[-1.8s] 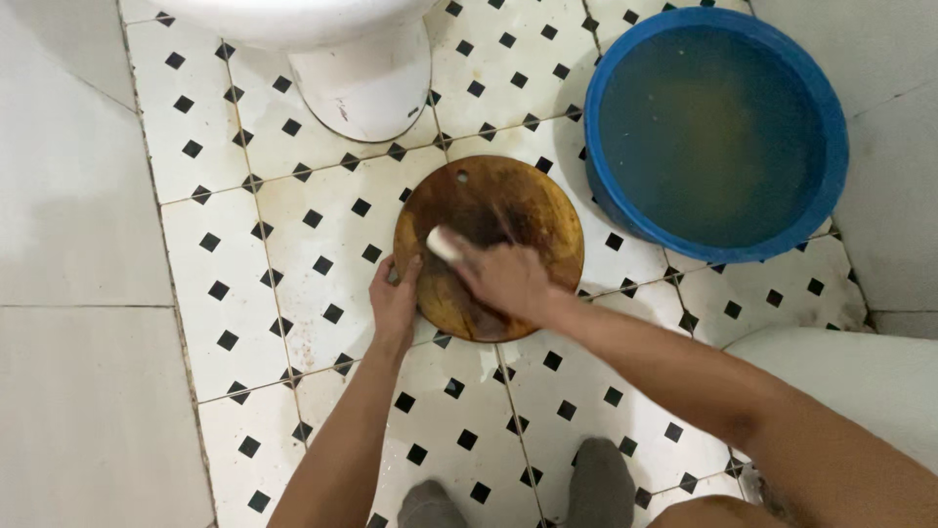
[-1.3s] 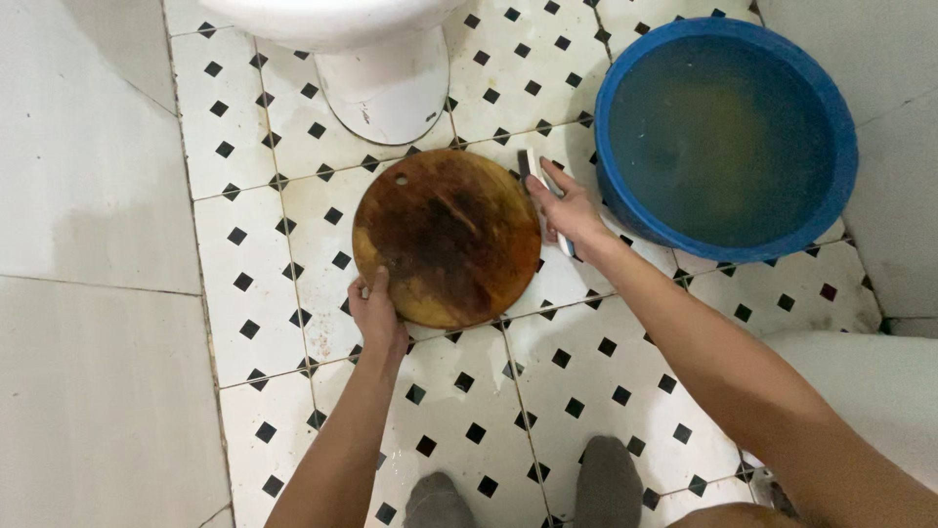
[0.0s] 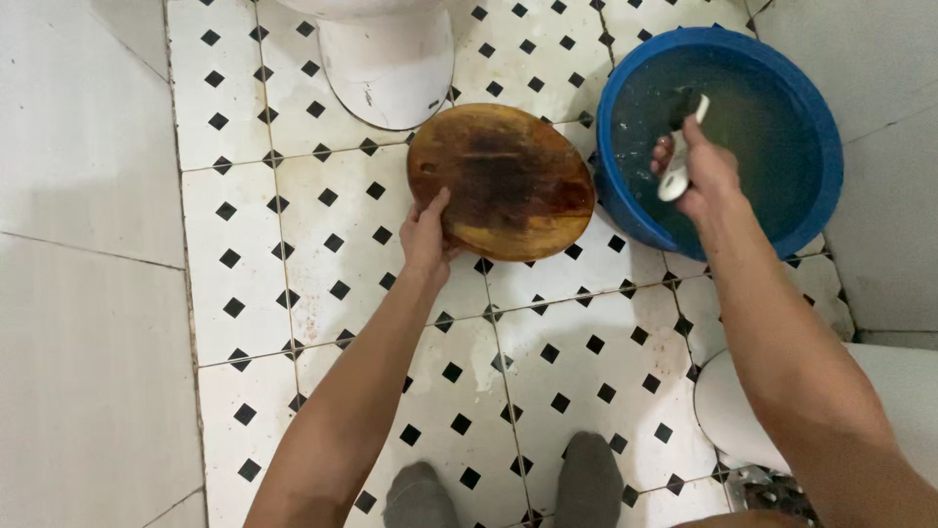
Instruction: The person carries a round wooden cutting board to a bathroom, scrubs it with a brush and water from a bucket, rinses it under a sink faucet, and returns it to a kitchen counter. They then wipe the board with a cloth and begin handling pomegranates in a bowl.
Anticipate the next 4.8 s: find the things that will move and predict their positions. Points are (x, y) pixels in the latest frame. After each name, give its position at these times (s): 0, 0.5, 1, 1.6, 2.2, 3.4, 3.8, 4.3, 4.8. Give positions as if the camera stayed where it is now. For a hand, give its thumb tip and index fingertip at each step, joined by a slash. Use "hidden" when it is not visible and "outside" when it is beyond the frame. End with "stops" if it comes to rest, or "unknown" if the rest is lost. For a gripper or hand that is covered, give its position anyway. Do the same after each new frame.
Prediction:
round wooden cutting board: (501, 182) (502, 189) (492, 219) (501, 222) (505, 226) (486, 230) stops
white scrub brush with dark bristles: (683, 147) (563, 147) (529, 172) (492, 162) (429, 229) (527, 181) (546, 177) (552, 230) (561, 240)
left hand: (449, 179)/(444, 182) (445, 175)/(441, 172) (443, 226)/(421, 225) (447, 232)/(434, 232) (443, 228)/(435, 228) (426, 228)/(416, 229) (426, 234)/(412, 234) (468, 247)/(410, 250) (470, 257)/(414, 242)
right hand: (683, 97)/(660, 112) (562, 112)/(528, 123) (501, 185)/(504, 153) (467, 177)/(466, 147) (423, 215)/(415, 195) (507, 181)/(517, 147) (529, 172)/(542, 140) (541, 204)/(526, 205) (540, 233)/(549, 196)

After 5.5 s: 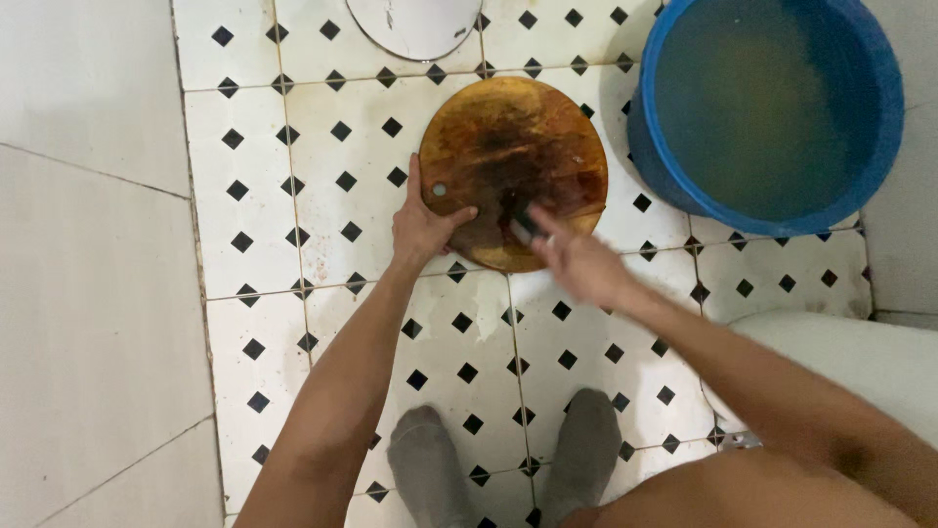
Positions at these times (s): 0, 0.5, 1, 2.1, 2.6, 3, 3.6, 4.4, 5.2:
round wooden cutting board: (513, 175) (512, 173) (512, 176) (518, 145) (519, 146) (518, 144) (519, 144) (434, 166) (435, 166)
white scrub brush with dark bristles: (541, 242) (567, 235) (601, 205) (549, 185) (555, 179) (569, 158) (568, 160) (523, 234) (464, 225)
left hand: (488, 206)/(408, 133) (484, 206)/(405, 142) (493, 201)/(435, 198) (543, 242)/(544, 214) (544, 243)/(548, 215) (545, 242)/(547, 215) (546, 239)/(550, 211) (479, 229)/(411, 151) (459, 259)/(388, 154)
right hand: (527, 224)/(528, 174) (550, 238)/(538, 210) (584, 175)/(553, 178) (541, 184)/(548, 137) (544, 185)/(553, 142) (548, 177)/(559, 134) (556, 171)/(557, 131) (516, 250)/(509, 208) (451, 228)/(436, 178)

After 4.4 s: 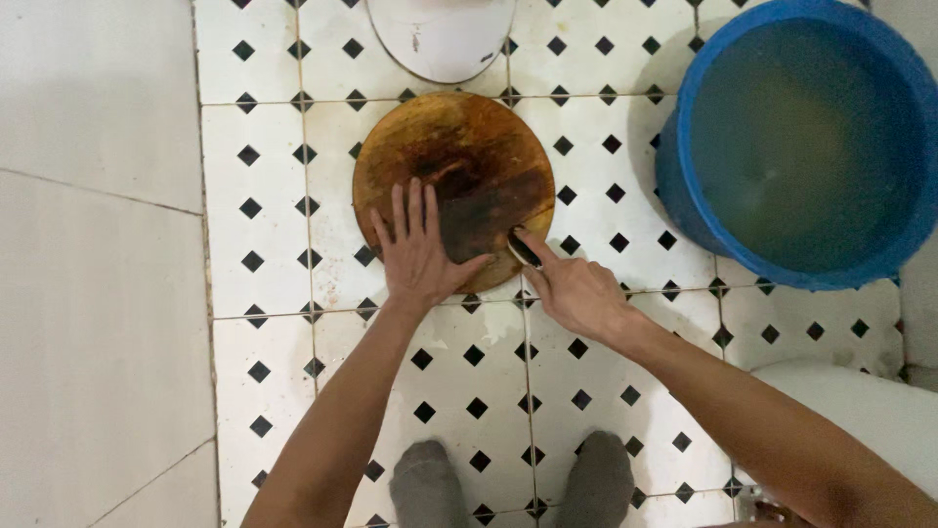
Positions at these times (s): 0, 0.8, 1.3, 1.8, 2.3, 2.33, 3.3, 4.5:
round wooden cutting board: (454, 192) (455, 191) (454, 191) (451, 193) (534, 176) (534, 176) (533, 172) (537, 168)
white scrub brush with dark bristles: (541, 264) (481, 253) (483, 275) (721, 192) (818, 172) (825, 166) (590, 190) (615, 170)
left hand: (496, 258)/(431, 175) (474, 287)/(407, 176) (462, 292)/(408, 174) (395, 222)/(356, 193) (482, 231)/(484, 180) (486, 236)/(492, 188) (502, 263)/(493, 227) (518, 259)/(512, 223)
right hand: (533, 281)/(528, 236) (468, 255)/(455, 203) (462, 285)/(454, 233) (703, 208)/(702, 184) (801, 175)/(793, 147) (808, 175)/(801, 149) (571, 213)/(574, 185) (577, 191)/(601, 217)

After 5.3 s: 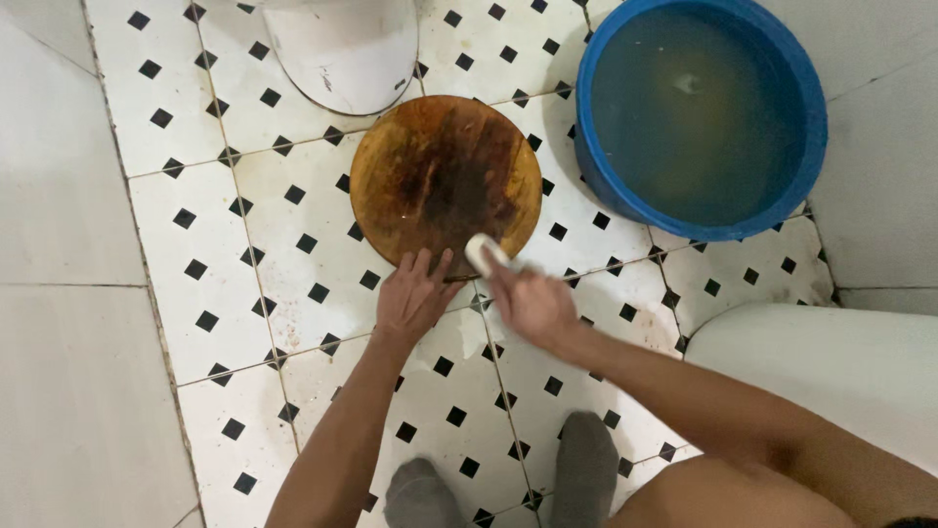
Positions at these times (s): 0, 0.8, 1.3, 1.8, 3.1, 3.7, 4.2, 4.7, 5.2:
round wooden cutting board: (446, 188) (441, 189) (446, 189) (444, 190) (444, 226) (420, 254) (435, 172) (461, 107) (415, 163)
white scrub brush with dark bristles: (500, 270) (475, 156) (432, 191) (434, 121) (547, 217) (522, 233) (520, 208) (515, 120) (508, 172)
left hand: (467, 281)/(454, 240) (453, 282)/(452, 247) (456, 284)/(453, 259) (457, 285)/(454, 253) (391, 145)/(346, 162) (335, 211)/(304, 233) (412, 169)/(399, 109) (449, 162)/(444, 120) (428, 201)/(435, 165)
right hand: (503, 256)/(497, 216) (451, 164)/(461, 141) (419, 179)/(406, 141) (403, 155)/(437, 164) (525, 218)/(556, 194) (491, 235)/(526, 197) (494, 201)/(503, 187) (506, 142)/(508, 86) (512, 180)/(503, 137)

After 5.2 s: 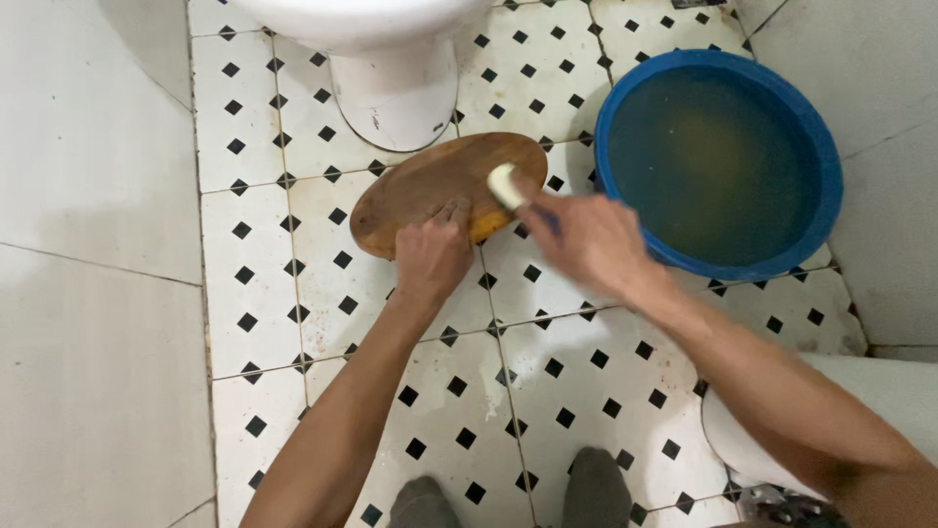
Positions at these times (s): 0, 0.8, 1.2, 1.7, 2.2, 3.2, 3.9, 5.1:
round wooden cutting board: (447, 195) (481, 208) (490, 211) (472, 221) (479, 163) (492, 170) (484, 183) (461, 210)
white scrub brush with dark bristles: (529, 205) (546, 191) (587, 150) (570, 162) (487, 192) (586, 99) (562, 137) (543, 169)
left hand: (456, 229)/(464, 198) (451, 210)/(435, 162) (441, 216)/(432, 175) (426, 257)/(422, 241) (471, 183)/(460, 169) (441, 224)/(432, 196) (454, 216)/(437, 187) (443, 238)/(435, 214)
right hand: (533, 212)/(526, 175) (540, 154)/(527, 152) (565, 130)/(580, 114) (541, 151)/(541, 163) (494, 171)/(489, 107) (570, 76)/(596, 16) (560, 105)/(548, 87) (539, 188)/(535, 153)

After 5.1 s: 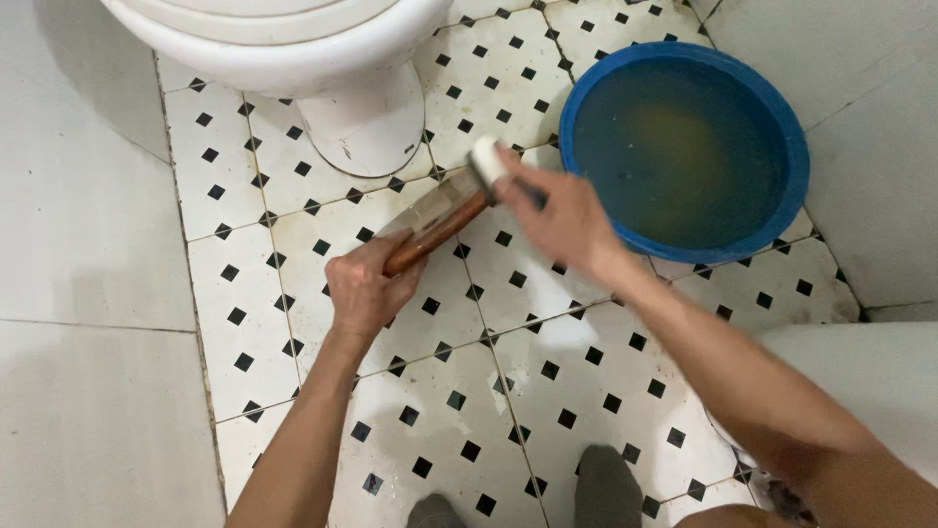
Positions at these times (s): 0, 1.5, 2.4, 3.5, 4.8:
round wooden cutting board: (437, 227) (450, 185) (452, 184) (441, 221) (469, 192)
white scrub brush with dark bristles: (510, 177) (437, 210) (533, 119) (513, 122) (462, 205)
left hand: (423, 257)/(411, 234) (442, 212)/(417, 218) (432, 225)/(414, 201) (442, 207)/(424, 189) (451, 215)/(437, 202)
right hand: (508, 197)/(501, 163) (455, 204)/(446, 153) (514, 79)/(518, 45) (484, 143)/(515, 63) (474, 195)/(468, 139)

